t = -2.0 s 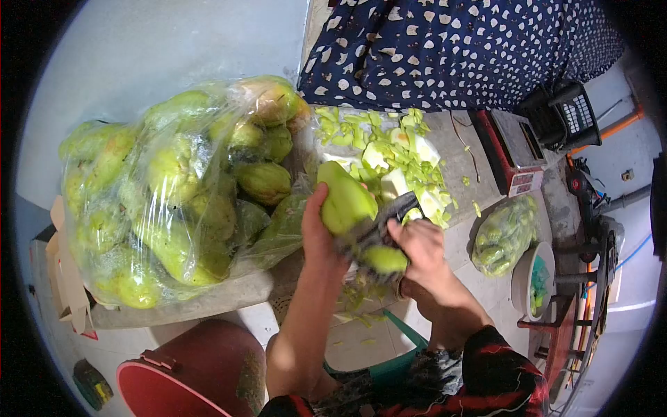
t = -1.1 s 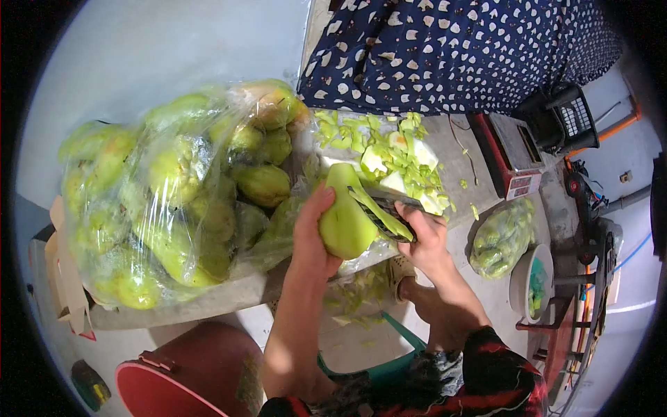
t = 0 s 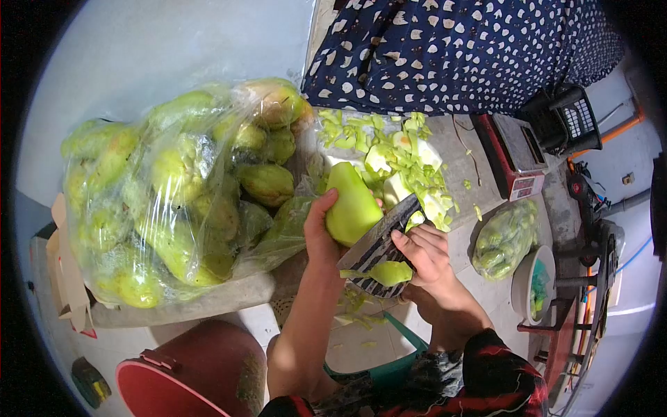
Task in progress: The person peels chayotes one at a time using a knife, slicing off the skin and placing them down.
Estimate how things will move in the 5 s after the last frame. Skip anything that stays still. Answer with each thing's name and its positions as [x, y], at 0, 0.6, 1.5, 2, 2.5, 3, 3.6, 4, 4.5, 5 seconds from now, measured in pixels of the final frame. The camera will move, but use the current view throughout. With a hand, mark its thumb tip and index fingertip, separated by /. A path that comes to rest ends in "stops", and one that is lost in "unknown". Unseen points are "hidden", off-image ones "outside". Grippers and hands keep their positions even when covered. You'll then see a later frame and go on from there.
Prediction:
cleaver with dark patterned blade: [379, 246] [390, 218] [412, 188] [403, 236] [405, 266] [395, 258] [398, 253] [391, 248] [419, 216] [440, 215]
peeled chayote: [352, 205] [359, 213] [353, 202] [341, 207] [346, 214] [353, 219] [357, 221] [358, 225] [371, 223] [389, 218]
left hand: [328, 191]/[358, 185] [343, 198]/[359, 179] [324, 185]/[339, 170] [306, 178]/[317, 171] [320, 182]/[325, 182] [326, 182]/[330, 180] [334, 189]/[335, 182] [337, 192]/[338, 184] [345, 197]/[353, 193] [386, 218]/[384, 196]
right hand: [396, 252]/[394, 233] [405, 237]/[406, 212] [416, 210]/[417, 201] [393, 244]/[397, 235] [393, 270]/[396, 258] [387, 264]/[389, 252] [381, 257]/[397, 270] [379, 255]/[394, 263] [403, 245]/[402, 250] [404, 247]/[409, 230]

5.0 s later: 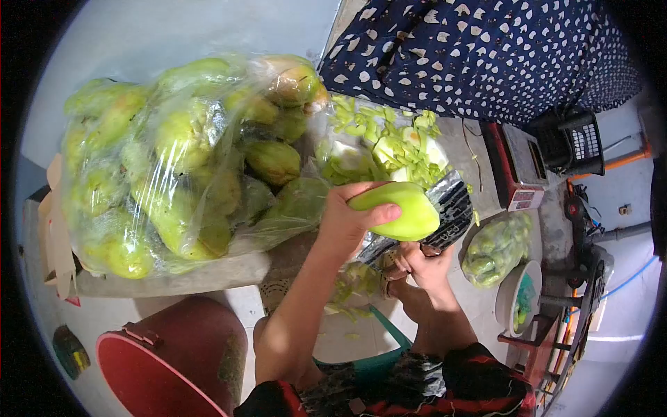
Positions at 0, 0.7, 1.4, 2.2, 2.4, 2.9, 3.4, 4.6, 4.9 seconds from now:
cleaver with dark patterned blade: [446, 214] [437, 209] [425, 202] [395, 203] [390, 202] [385, 210] [410, 208] [403, 219] [398, 219]
peeled chayote: [398, 210] [398, 213] [400, 217] [403, 225] [406, 219] [418, 224] [361, 183] [352, 192] [353, 188]
peeled chayote half: hidden hidden hidden hidden hidden hidden [435, 195] [364, 129] [364, 129]
left hand: [397, 209]/[395, 187] [398, 217]/[394, 191] [405, 221]/[397, 194] [401, 228]/[401, 204] [405, 220]/[401, 201] [410, 223]/[398, 202] [321, 172]/[353, 158] [327, 174]/[355, 163] [334, 171]/[349, 159]
right hand: [407, 241]/[415, 225] [403, 247]/[405, 230] [395, 249]/[398, 224] [396, 256]/[393, 226] [386, 255]/[388, 228] [394, 259]/[388, 230] [418, 223]/[419, 219] [414, 225]/[418, 241] [405, 228]/[412, 245]

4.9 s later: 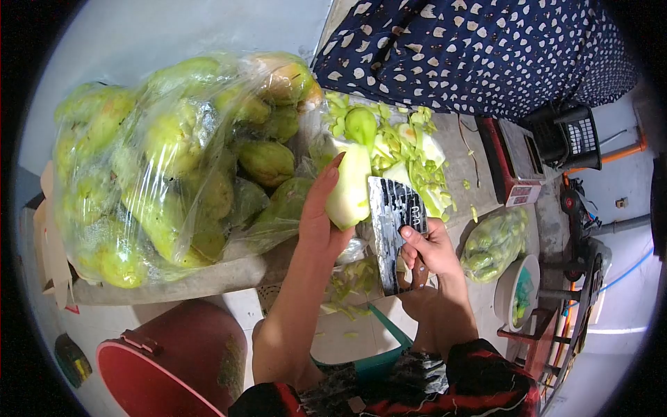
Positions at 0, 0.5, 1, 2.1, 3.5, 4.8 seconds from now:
cleaver with dark patterned blade: [396, 219] [401, 219] [400, 220] [409, 220] [407, 217] [411, 211]
peeled chayote: [349, 188] [352, 194] [352, 194] [359, 195] [364, 196] [378, 210]
left hand: [330, 171]/[345, 158] [329, 165]/[361, 165] [331, 166]/[358, 168] [337, 164]/[363, 167] [339, 168]/[365, 166] [363, 177]/[382, 180]

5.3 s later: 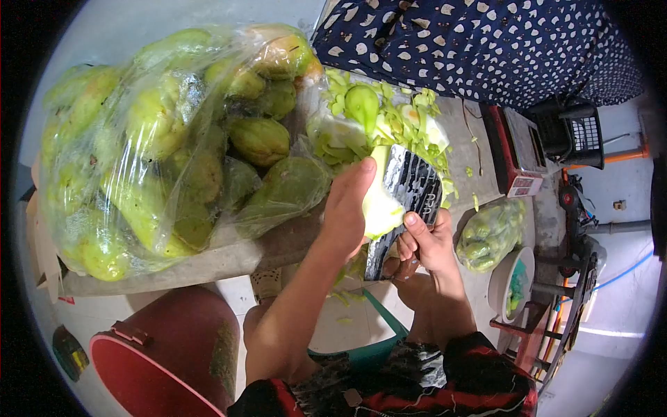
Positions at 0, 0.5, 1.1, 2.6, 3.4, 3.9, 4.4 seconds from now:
cleaver with dark patterned blade: [411, 196] [406, 197] [402, 197] [369, 236] [365, 230] [364, 228] [363, 222]
peeled chayote: [379, 200] [377, 203] [335, 173] [331, 182] [331, 180] [327, 179] [346, 188]
left hand: [365, 159]/[387, 163] [360, 157]/[390, 160] [290, 149]/[338, 141] [303, 198]/[331, 150] [295, 189]/[335, 150] [287, 189]/[330, 148] [307, 192]/[349, 160]
right hand: [408, 211]/[411, 232] [406, 212]/[415, 235] [407, 224]/[412, 226] [381, 255]/[381, 242] [380, 251]/[379, 238] [380, 254]/[381, 240] [379, 247]/[379, 230]

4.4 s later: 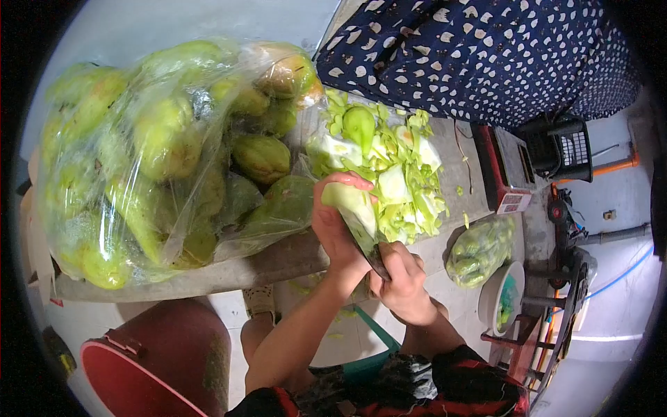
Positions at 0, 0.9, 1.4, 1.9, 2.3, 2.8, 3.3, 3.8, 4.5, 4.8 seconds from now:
cleaver with dark patterned blade: [362, 240] [431, 189] [433, 189] [453, 189] [476, 190] [486, 195] [487, 197] [487, 193] [486, 193] [475, 191]
peeled chayote: [350, 207] [344, 194] [350, 201] [359, 211] [280, 205] [166, 409] hidden hidden hidden hidden
peeled chayote half: [359, 126] [359, 126] [359, 126] [359, 126] [359, 126] [359, 126] [359, 126] [365, 110] [383, 120] [370, 174]
left hand: [315, 211]/[352, 181] [294, 172]/[345, 162] [303, 166]/[358, 168] [317, 170]/[377, 185] [217, 165]/[292, 154] [125, 401]/[122, 388] [148, 365]/[127, 350] [376, 133]/[366, 104] [380, 94]/[369, 83] [338, 147]/[363, 148]
right hand: [377, 263]/[377, 247] [427, 201]/[425, 215] [430, 200]/[430, 209] [452, 195]/[448, 206] [476, 196]/[473, 206] [486, 199]/[485, 208] [490, 198]/[488, 205] [489, 198]/[487, 205] [488, 197]/[486, 205] [476, 197]/[475, 206]

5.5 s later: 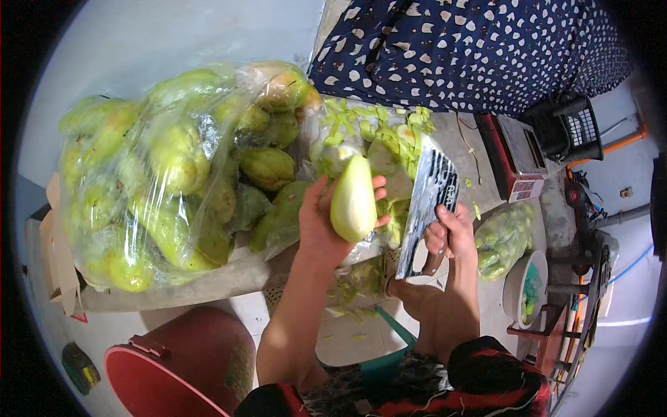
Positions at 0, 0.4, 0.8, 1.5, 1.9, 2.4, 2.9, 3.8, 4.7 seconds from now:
cleaver with dark patterned blade: [430, 196] [397, 217] [388, 223] [393, 215] [399, 214] [397, 213] [394, 210] [360, 245] [351, 233]
peeled chayote half: [353, 200] [340, 197] [331, 195] [348, 198] [361, 202] [363, 203] [362, 201] [325, 193] [328, 192]
left hand: [321, 179]/[364, 169] [321, 174]/[340, 152] [317, 177]/[336, 150] [339, 188]/[351, 155] [356, 195]/[366, 164] [361, 192]/[367, 165] [357, 186]/[365, 160] [291, 191]/[310, 158] [299, 187]/[316, 163]
right hand: [443, 205]/[440, 211] [410, 223]/[414, 236] [400, 229]/[410, 245] [397, 226]/[407, 245] [398, 226]/[404, 241] [396, 224]/[400, 238] [395, 221]/[402, 238] [375, 277]/[378, 262] [366, 266]/[368, 249]

